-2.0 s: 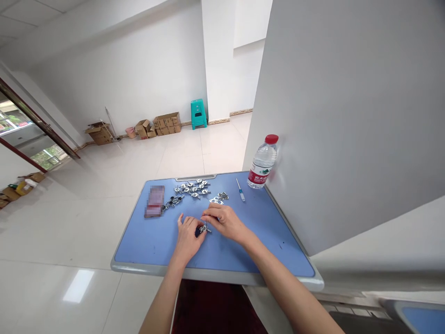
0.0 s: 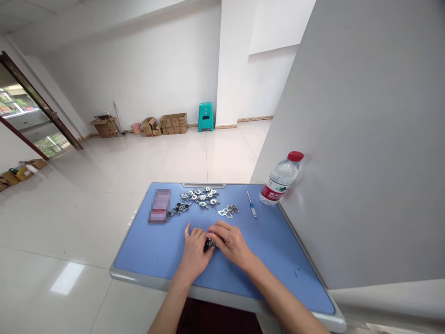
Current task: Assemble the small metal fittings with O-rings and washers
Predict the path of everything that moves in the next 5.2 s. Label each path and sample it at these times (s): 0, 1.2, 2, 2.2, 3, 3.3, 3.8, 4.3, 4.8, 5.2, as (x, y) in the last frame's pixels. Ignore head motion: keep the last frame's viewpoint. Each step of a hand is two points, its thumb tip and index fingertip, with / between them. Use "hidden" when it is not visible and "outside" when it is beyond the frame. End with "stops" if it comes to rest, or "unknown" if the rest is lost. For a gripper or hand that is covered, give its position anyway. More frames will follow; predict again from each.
small metal fitting: (209, 243) (223, 194) stops
small metal fitting: hidden hidden hidden hidden hidden (182, 239) (201, 246) stops
thin metal hex key: hidden (249, 205) (249, 206) (248, 207) (246, 207) (246, 209) (253, 221) hidden hidden hidden
left hand: (211, 244)/(213, 239) (222, 196)/(225, 196) (204, 224)/(211, 221) (209, 232)/(218, 225) (174, 224)/(177, 217) (180, 239)/(185, 232) (195, 246)/(205, 236) (201, 247)/(208, 244) (199, 247)/(205, 238) (200, 248)/(205, 238)
right hand: (210, 232)/(207, 236) (264, 196)/(255, 201) (263, 196)/(255, 202) (260, 197)/(252, 203) (255, 198)/(249, 204) (255, 198)/(249, 204) (266, 196)/(257, 205) (239, 209)/(237, 211) (237, 211)/(230, 206) (229, 210)/(227, 213)

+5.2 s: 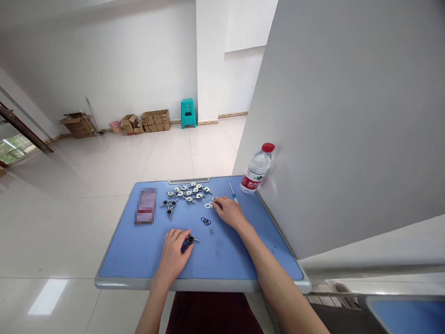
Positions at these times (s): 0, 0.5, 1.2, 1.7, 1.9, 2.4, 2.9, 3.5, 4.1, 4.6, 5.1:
black rubber O-ring: hidden hidden hidden hidden hidden (208, 222) (211, 222) (195, 241) hidden hidden hidden
left hand: (188, 243)/(193, 233) (189, 243)/(193, 234) (189, 241)/(192, 243) stops
right hand: (214, 204)/(213, 206) (207, 216)/(204, 216) (194, 239)/(195, 242) (220, 209)/(217, 211) (220, 212)/(216, 213) (211, 223)/(209, 222) (213, 222)/(211, 225) (201, 242)/(198, 248) (199, 238)/(196, 243) (201, 224)/(198, 224) (211, 212)/(209, 215)

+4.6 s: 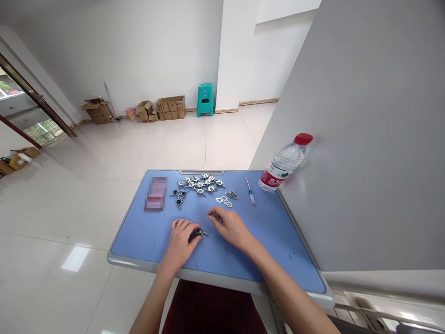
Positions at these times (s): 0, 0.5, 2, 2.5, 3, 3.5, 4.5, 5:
flat silver oval washer: hidden (223, 201) (216, 211) (204, 234) stops
right hand: (211, 217)/(208, 217) (223, 206)/(220, 208) (221, 211)/(218, 215) (213, 235)/(206, 242) (208, 237)/(208, 244) (205, 236)/(206, 242) (211, 233)/(210, 233) (212, 233)/(211, 237)

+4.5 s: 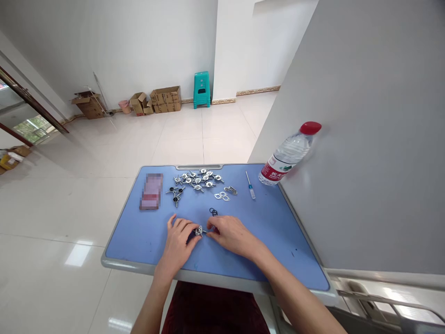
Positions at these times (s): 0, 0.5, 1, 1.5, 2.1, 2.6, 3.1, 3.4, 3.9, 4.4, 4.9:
right hand: (210, 232)/(208, 231) (210, 232)/(209, 235) (211, 233)/(209, 235) (213, 233)/(211, 236) (223, 218)/(221, 221) (216, 232)/(214, 235) (213, 235)/(213, 240) (214, 235)/(214, 240) (233, 220)/(230, 224) (226, 225)/(225, 229) (230, 225)/(228, 228)

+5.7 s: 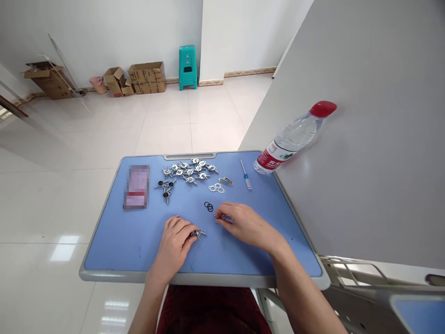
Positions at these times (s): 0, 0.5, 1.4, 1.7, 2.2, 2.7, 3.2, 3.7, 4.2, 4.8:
thin metal hex key: hidden hidden hidden hidden hidden (212, 228) (202, 228) stops
right hand: (221, 219)/(217, 224) (208, 228)/(203, 234) (211, 226)/(203, 232) (206, 229)/(202, 235) (206, 229)/(203, 234) (208, 216)/(207, 228) (203, 221)/(201, 230) (204, 223)/(202, 230) (202, 227)/(195, 231) (203, 229)/(192, 225)

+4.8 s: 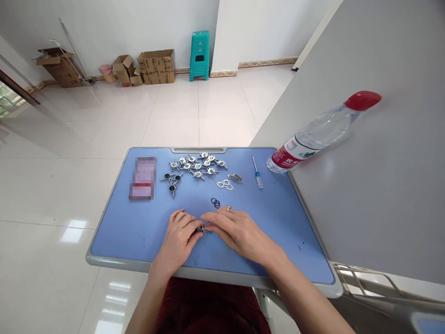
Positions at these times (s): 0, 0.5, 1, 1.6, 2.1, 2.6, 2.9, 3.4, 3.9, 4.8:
thin metal hex key: (208, 223) (209, 223) (208, 223) (207, 223) (207, 224) (207, 224) (208, 224) (213, 221) (209, 206) (228, 196)
left hand: (201, 230)/(206, 226) (201, 229)/(206, 226) (202, 230)/(206, 227) (201, 230)/(207, 227) (201, 230)/(206, 227) (201, 230)/(206, 227) (202, 230)/(206, 226) (201, 231)/(207, 227) (199, 238)/(206, 240) (203, 226)/(202, 228)
right hand: (211, 225)/(199, 220) (214, 225)/(197, 215) (214, 223)/(200, 220) (213, 221)/(203, 214) (212, 224)/(197, 214) (213, 224)/(199, 213) (212, 227)/(199, 220) (212, 223)/(212, 224) (216, 204)/(209, 202) (230, 197)/(225, 194)

